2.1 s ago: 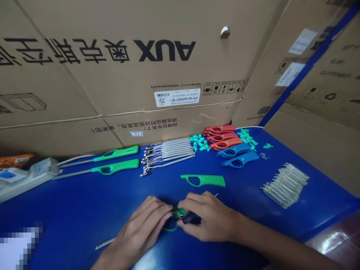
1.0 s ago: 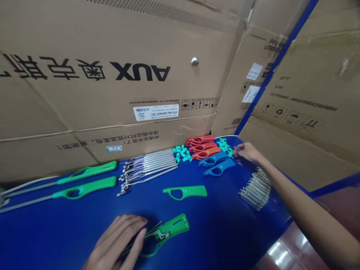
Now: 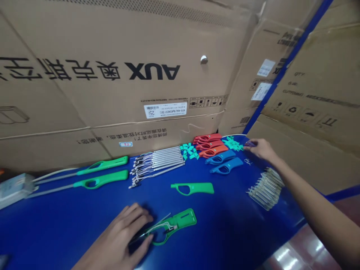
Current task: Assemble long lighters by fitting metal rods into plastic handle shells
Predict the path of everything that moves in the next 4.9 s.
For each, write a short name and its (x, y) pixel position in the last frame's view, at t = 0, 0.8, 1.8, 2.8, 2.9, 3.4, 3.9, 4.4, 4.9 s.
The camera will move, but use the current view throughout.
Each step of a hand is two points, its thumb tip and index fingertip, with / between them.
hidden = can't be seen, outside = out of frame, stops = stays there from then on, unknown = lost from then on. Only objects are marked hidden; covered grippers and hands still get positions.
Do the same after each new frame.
purple-handled screwdriver: (236, 163) (182, 228) (187, 228) (166, 213) (149, 210) (165, 181) (174, 172) stops
green lower handle shell: (173, 224) (174, 232) (170, 230) (188, 238) stops
metal rod with wires: hidden (93, 266) (83, 266) (113, 190) (124, 200) (149, 179) (154, 179) stops
left hand: (150, 238)/(155, 223) (166, 238)/(170, 237) (157, 236)/(162, 231) (116, 199)/(117, 196) (116, 198)/(117, 195) (130, 199)/(132, 194) (133, 201)/(135, 191) (134, 203)/(138, 186) (136, 202)/(138, 194)

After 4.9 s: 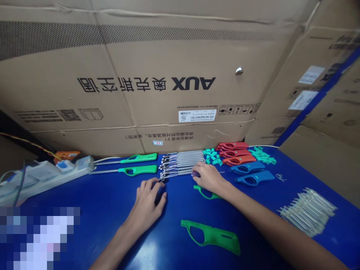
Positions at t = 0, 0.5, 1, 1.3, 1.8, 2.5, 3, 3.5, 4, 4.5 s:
purple-handled screwdriver: (198, 174) (196, 176) (196, 177) (196, 177) (219, 187) (213, 223) (210, 225) (210, 228) (234, 236) (283, 208)
green lower handle shell: (212, 235) (212, 235) (212, 235) (212, 235) (212, 235) (200, 228) (199, 227) (197, 224) (206, 225) (264, 201)
green upper handle shell: (211, 194) (211, 194) (211, 194) (211, 194) (214, 193) (200, 224) (199, 224) (197, 222) (206, 221) (264, 199)
left hand: (165, 192)/(166, 186) (163, 190)/(165, 180) (163, 187)/(163, 178) (163, 188)/(165, 182) (177, 233)/(183, 219) (176, 221)/(179, 220) (176, 221)/(179, 220) (176, 219)/(174, 229) (185, 222)/(186, 231) (245, 205)/(241, 205)
right hand: (195, 176)/(194, 176) (194, 177)/(193, 178) (194, 178)/(194, 179) (195, 179)/(193, 179) (218, 206)/(213, 187) (209, 237)/(207, 223) (206, 235)/(202, 222) (209, 230)/(199, 218) (229, 225)/(219, 218) (281, 201)/(267, 194)

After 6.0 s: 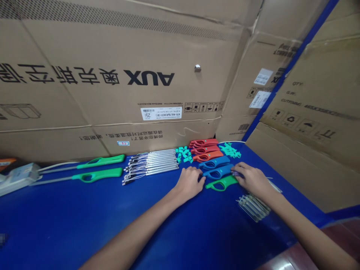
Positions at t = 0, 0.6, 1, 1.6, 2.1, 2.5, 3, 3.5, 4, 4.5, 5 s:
purple-handled screwdriver: (238, 175) (241, 174) (242, 189) (218, 192) (187, 188) (177, 193) (173, 193) (170, 196) (169, 197) (166, 194) (171, 198)
green lower handle shell: (223, 184) (224, 184) (215, 187) stops
green upper handle shell: (223, 183) (224, 182) (215, 185) stops
green long lighter with metal rod: (97, 175) (97, 175) (100, 175) (90, 180) (144, 218) (145, 222) (144, 223) stops
left hand: (204, 177)/(202, 179) (204, 180)/(200, 178) (114, 178)/(117, 174) (79, 176)/(83, 178) (154, 224)/(151, 211) (152, 228)/(156, 215) (153, 227)/(159, 208) (154, 227)/(158, 208) (162, 225)/(166, 205) (170, 221)/(173, 211) (170, 221)/(173, 212)
right hand: (237, 173)/(231, 170) (238, 172)/(232, 170) (229, 188)/(227, 187) (206, 194)/(202, 196) (177, 191)/(175, 181) (170, 199)/(169, 187) (164, 200)/(166, 191) (159, 202)/(163, 194) (163, 208)/(154, 197) (169, 201)/(155, 189) (167, 204)/(165, 203)

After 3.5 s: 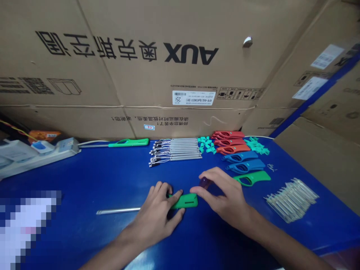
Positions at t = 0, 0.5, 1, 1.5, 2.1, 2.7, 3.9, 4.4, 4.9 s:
purple-handled screwdriver: (205, 183) (206, 184) (203, 181) (205, 184) (202, 190) (201, 192) hidden (223, 178) (236, 212)
left hand: (182, 208)/(184, 191) (190, 208)/(192, 190) (197, 205)/(199, 196) (198, 206)/(200, 197) (198, 206)/(200, 197) (198, 206)/(198, 196) (200, 205)/(199, 195) (197, 200)/(196, 201) (209, 192)/(206, 201)
right hand: (194, 187)/(199, 180) (200, 193)/(191, 182) (205, 187)/(192, 174) (201, 190)/(199, 189) (206, 193)/(202, 192) (205, 196)/(199, 195) (199, 194)/(198, 189) (215, 183)/(209, 176) (219, 204)/(217, 198)

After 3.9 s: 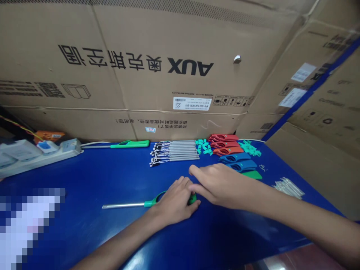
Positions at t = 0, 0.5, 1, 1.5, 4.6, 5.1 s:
purple-handled screwdriver: hidden (218, 173) (230, 204) (264, 181) hidden (195, 204)
green long lighter with metal rod: (169, 200) (169, 200) (169, 199) (180, 202) hidden (184, 205)
left hand: (199, 201)/(197, 193) (196, 196)/(194, 198) (206, 187)/(203, 196) (196, 187)/(194, 189) (209, 160)/(209, 154) (169, 204)/(171, 206)
right hand: (197, 188)/(197, 184) (211, 177)/(206, 171) (215, 197)/(213, 192) (248, 169)/(246, 175) unknown

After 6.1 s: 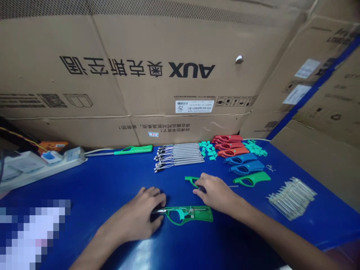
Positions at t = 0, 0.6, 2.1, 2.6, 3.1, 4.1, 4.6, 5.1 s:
purple-handled screwdriver: (211, 187) (211, 208) (293, 217) (203, 222) (195, 218) (224, 196) (276, 151) hidden
green upper handle shell: (198, 182) (202, 191) stops
teal plastic trigger: (181, 214) (181, 214) (181, 214) (181, 214) (180, 213) (207, 180) hidden hidden
clear plastic fuel tank: (201, 214) (199, 211) (282, 206) (278, 208) stops
left hand: (161, 215)/(164, 210) (186, 214)/(189, 215) (180, 211)/(184, 207) (171, 212)/(173, 214) (172, 210)/(174, 214) (172, 209)/(177, 191) (167, 210)/(170, 208) (166, 205)/(171, 209)
right hand: (196, 190)/(196, 188) (201, 215)/(201, 213) (277, 207)/(278, 204) (195, 224)/(192, 221) (188, 217)/(189, 220) (214, 191)/(208, 186) (265, 153)/(267, 151) unknown

